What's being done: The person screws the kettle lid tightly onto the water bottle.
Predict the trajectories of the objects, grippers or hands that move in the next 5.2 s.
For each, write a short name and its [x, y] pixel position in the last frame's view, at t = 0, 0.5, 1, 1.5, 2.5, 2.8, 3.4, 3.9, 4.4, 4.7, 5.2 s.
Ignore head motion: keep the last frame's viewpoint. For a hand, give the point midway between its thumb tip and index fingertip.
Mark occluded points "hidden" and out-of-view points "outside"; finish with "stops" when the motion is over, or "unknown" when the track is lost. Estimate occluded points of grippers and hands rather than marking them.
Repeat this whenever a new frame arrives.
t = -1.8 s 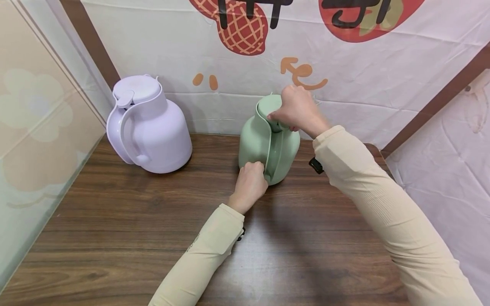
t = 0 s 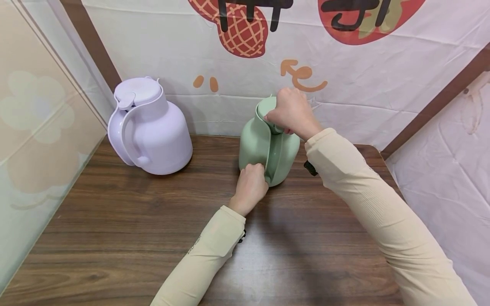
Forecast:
right hand: [266, 118] [268, 116] [267, 115] [267, 114] [267, 113] [266, 113] [266, 111] [265, 113] [264, 117] [266, 123] [273, 129]

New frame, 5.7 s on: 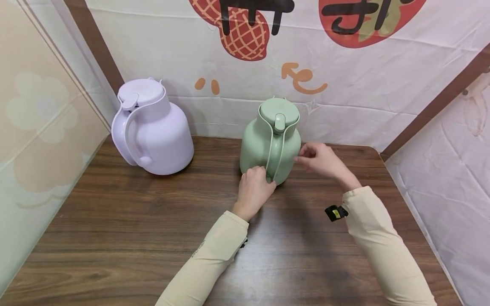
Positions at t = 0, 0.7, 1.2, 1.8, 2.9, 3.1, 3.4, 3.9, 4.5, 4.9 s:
green thermos kettle: [270, 149] [270, 148] [271, 148] [270, 150] [270, 149] [267, 150] [264, 150] [254, 147] [234, 142] [226, 138]
green kettle lid: [279, 111] [279, 111] [279, 111] [278, 112] [277, 113] [275, 113] [270, 113] [258, 110] [235, 103] [225, 99]
left hand: [257, 183] [260, 182] [260, 180] [255, 180] [251, 179] [248, 180] [244, 180] [234, 178] [217, 174] [209, 170]
right hand: [288, 160] [291, 203] [292, 212] [292, 212] [276, 174] [275, 175] [272, 177] [270, 182] [264, 195] [258, 202]

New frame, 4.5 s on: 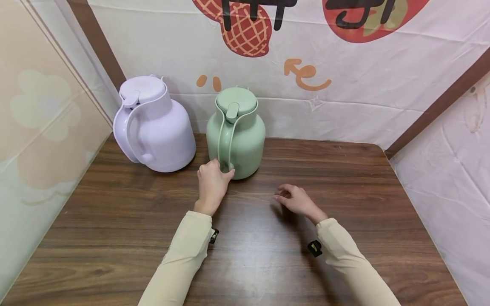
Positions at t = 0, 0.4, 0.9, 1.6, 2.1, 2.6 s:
green thermos kettle: [236, 139] [227, 136] [222, 132] [220, 128] stops
green kettle lid: [237, 100] [226, 97] [221, 93] [218, 88] stops
left hand: [219, 172] [211, 168] [208, 162] [205, 157] stops
right hand: [265, 193] [260, 200] [254, 207] [252, 214] stops

